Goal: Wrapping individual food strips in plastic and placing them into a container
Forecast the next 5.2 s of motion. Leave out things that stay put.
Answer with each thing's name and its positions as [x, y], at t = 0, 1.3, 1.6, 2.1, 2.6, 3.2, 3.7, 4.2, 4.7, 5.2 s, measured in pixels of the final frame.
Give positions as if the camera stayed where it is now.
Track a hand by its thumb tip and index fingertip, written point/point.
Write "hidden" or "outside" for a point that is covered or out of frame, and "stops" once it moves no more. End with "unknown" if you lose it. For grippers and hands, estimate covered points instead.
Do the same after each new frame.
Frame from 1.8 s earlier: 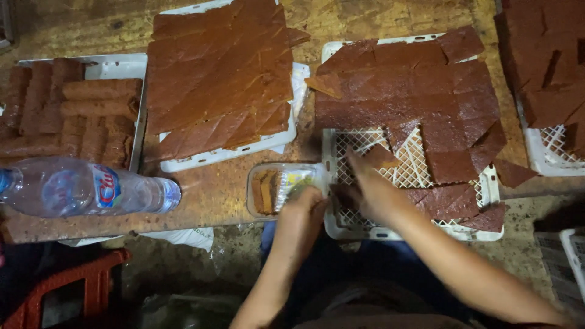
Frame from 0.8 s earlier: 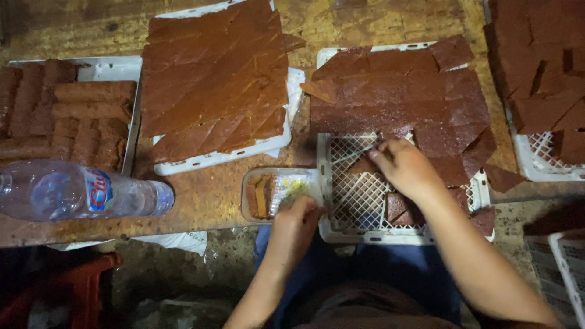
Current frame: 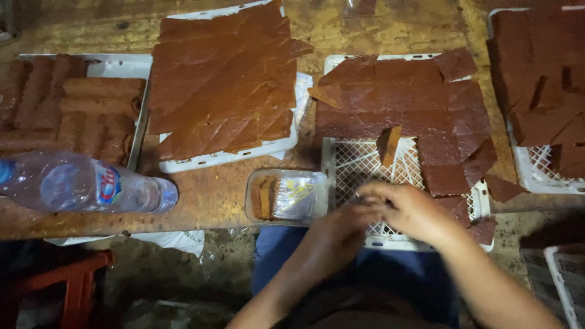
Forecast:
thin bunch of clear plastic wrappers: [297, 196] [297, 196] [297, 196] [297, 196] [297, 196] [297, 196] [297, 196] [303, 184] [301, 186] [347, 182]
brown triangular food slice: [389, 144] [352, 183] [407, 124] hidden hidden hidden hidden hidden hidden hidden
brown triangular food slice: [408, 206] [408, 206] [408, 206] [401, 166] [347, 187] hidden hidden hidden hidden hidden
brown triangular food slice: hidden hidden hidden [392, 186] [393, 179] [393, 178] [393, 177] [383, 189] [392, 194] [401, 172]
left hand: [361, 230]/[382, 218] [348, 220]/[382, 191] [314, 191]/[318, 184] [313, 216]/[317, 214] [338, 200]/[341, 172] [330, 203]/[337, 185] [308, 208]/[302, 208] [318, 203]/[317, 202] [289, 198]/[290, 182] [327, 186]/[324, 159]
right hand: [383, 210]/[357, 193] [372, 206]/[370, 188] [428, 177]/[435, 126] [405, 184]/[405, 155] [360, 211]/[346, 187] [397, 181]/[368, 175] [390, 185]/[388, 163] [385, 195]/[383, 181] [397, 204]/[393, 187] [369, 199]/[368, 196]

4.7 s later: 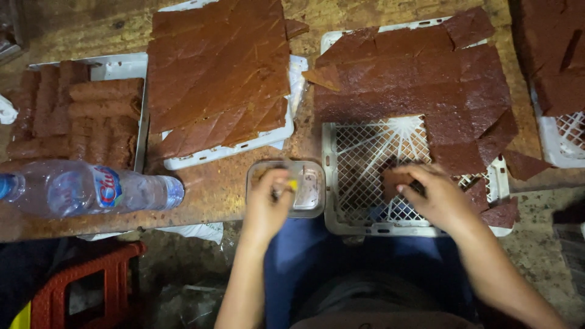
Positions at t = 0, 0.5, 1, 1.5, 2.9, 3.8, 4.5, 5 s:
thin bunch of clear plastic wrappers: [292, 183] [338, 177] [348, 173] [347, 178] [354, 171] [351, 168] hidden hidden
brown triangular food slice: [396, 182] [405, 157] [402, 164] [399, 169] hidden hidden hidden hidden
brown triangular food slice: [440, 195] [440, 195] [440, 195] hidden [428, 192] [395, 207] hidden hidden
left hand: [288, 192]/[289, 176] [325, 178]/[321, 150] [370, 198]/[365, 190] [358, 202]/[360, 197] [367, 203]/[366, 194] [377, 207]/[388, 178] [328, 191]/[333, 168] [360, 188]/[374, 169]
right hand: [402, 192]/[397, 174] [373, 188]/[371, 184] [403, 174]/[401, 142] [404, 198]/[399, 187] [419, 213]/[442, 190] [395, 220]/[398, 204] [372, 167]/[357, 161] [383, 205]/[389, 186]

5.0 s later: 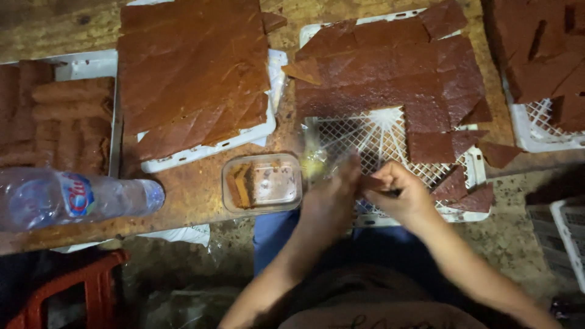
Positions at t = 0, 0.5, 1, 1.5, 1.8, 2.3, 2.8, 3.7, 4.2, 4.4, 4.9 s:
white tray covered with orange-brown slices: [195, 77] [195, 77] [195, 77] [195, 77] [195, 77] [195, 77] [170, 59] [170, 59] [183, 65] [193, 69] [193, 69]
thick stack of yellow-printed plastic wrappers: hidden hidden hidden hidden hidden hidden [237, 90] [246, 92] [289, 112] [337, 93] [294, 180]
brown triangular food slice: [451, 186] [447, 188] [445, 190] [380, 202] [364, 201] [342, 107] hidden hidden hidden hidden hidden
left hand: [347, 182]/[360, 162] [356, 210]/[353, 191] [349, 186]/[352, 178] [340, 195]/[362, 164] [343, 196]/[357, 158] [281, 148]/[269, 119] [193, 82]/[175, 82] [208, 90]/[191, 95] [248, 120]/[234, 114] [277, 138]/[252, 113] [299, 186]/[321, 149]
right hand: [370, 198]/[375, 179] [461, 163]/[441, 131] [459, 207]/[443, 171] [401, 216]/[390, 211] [373, 210]/[371, 206] [367, 125]/[347, 102] [275, 123]/[278, 114] [257, 119]/[268, 120] [320, 102]/[321, 104] [350, 126]/[354, 128] [360, 178]/[343, 167]

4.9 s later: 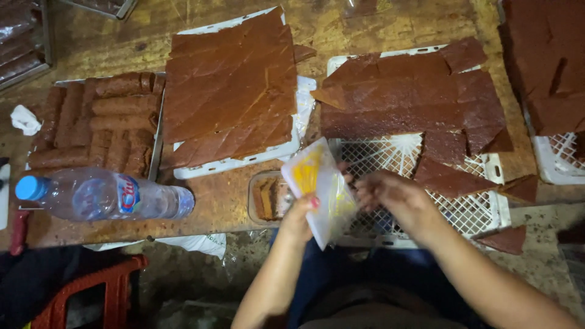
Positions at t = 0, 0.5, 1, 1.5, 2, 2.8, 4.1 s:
thick stack of yellow-printed plastic wrappers: [318, 190] [313, 184] [346, 173] [430, 255] [385, 237] [359, 224] hidden
clear plastic wrapper: [346, 196] [361, 186] [362, 179] [362, 171] stops
left hand: [319, 200]/[341, 168] [303, 181]/[316, 162] [364, 207]/[330, 147] [335, 185]/[388, 175] [362, 249]/[411, 251] [332, 230]/[371, 222] [389, 260]/[397, 250]
right hand: [377, 195]/[361, 185] [379, 192]/[376, 187] [381, 151]/[357, 163] [432, 240]/[426, 241] [423, 203]/[407, 168] [515, 170]/[545, 163] outside

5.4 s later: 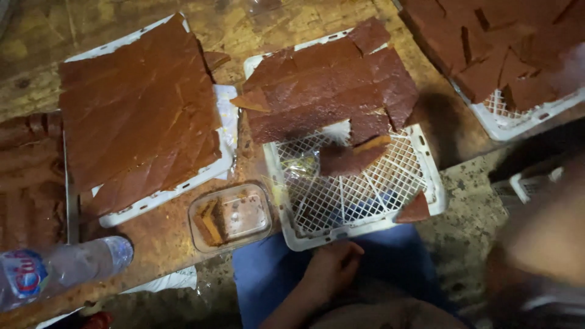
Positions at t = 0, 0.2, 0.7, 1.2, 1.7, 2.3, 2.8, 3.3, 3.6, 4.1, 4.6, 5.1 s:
thick stack of yellow-printed plastic wrappers: hidden [454, 145] [365, 219] [243, 224] [259, 211] [244, 209] stops
brown triangular food slice: [347, 160] [347, 160] [347, 160] [347, 160] [347, 160] [347, 160] [347, 160] [347, 160] [355, 150] [348, 219] [367, 186] hidden
brown triangular food slice: hidden hidden hidden hidden hidden hidden hidden hidden hidden [352, 192] [359, 190] [365, 188]
clear plastic wrapper: [300, 167] [300, 167] [300, 167] [300, 167] [300, 167] [296, 168] [294, 192] [301, 226] [296, 240] [286, 187] [370, 192] hidden
left hand: [355, 259]/[363, 254] [351, 259]/[360, 251] [364, 257]/[332, 191] [253, 243]/[259, 213] [224, 227]/[166, 208] [250, 223]/[251, 219] [304, 232]/[296, 218] [297, 229]/[292, 226] [286, 242]/[285, 242] [310, 225]/[311, 181] [339, 200]/[341, 192] [315, 171]/[313, 169]
right hand: [533, 118]/[504, 110] [460, 124]/[468, 126] [342, 197]/[336, 180] [303, 177]/[288, 163] [291, 204]/[289, 196] [297, 211]/[288, 193] [322, 209]/[326, 208] [327, 214]/[316, 187] [351, 164]/[357, 159] [370, 226]/[368, 222] [383, 189]/[366, 166] [368, 204]/[357, 182]

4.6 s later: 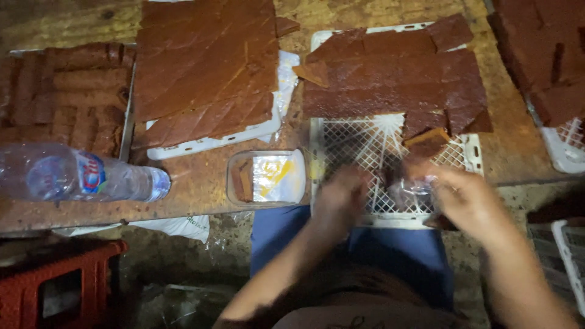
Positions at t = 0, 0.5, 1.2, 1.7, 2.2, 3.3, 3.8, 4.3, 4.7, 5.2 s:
brown triangular food slice: [398, 185] [401, 186] [381, 196] hidden hidden hidden hidden hidden hidden hidden
brown triangular food slice: [426, 144] [426, 144] [426, 144] [426, 144] [421, 147] [433, 149] [335, 180] hidden hidden hidden
brown triangular food slice: hidden hidden hidden hidden hidden [421, 125] [421, 125] [417, 142] [414, 152] [361, 202]
left hand: [374, 189]/[378, 183] [356, 158]/[353, 155] [339, 181]/[354, 157] [366, 211]/[365, 179] [294, 185]/[292, 184] [291, 190]/[291, 187] [321, 189]/[333, 158] [293, 188]/[292, 193] [295, 178]/[298, 173] [329, 198]/[334, 190]
right hand: [426, 187]/[415, 161] [400, 202]/[394, 178] [389, 213]/[384, 196] [373, 234]/[375, 224] [434, 151]/[442, 128] [425, 166]/[420, 144] [353, 188]/[339, 182] [387, 143]/[377, 115] [420, 165]/[433, 155] [380, 198]/[363, 198]

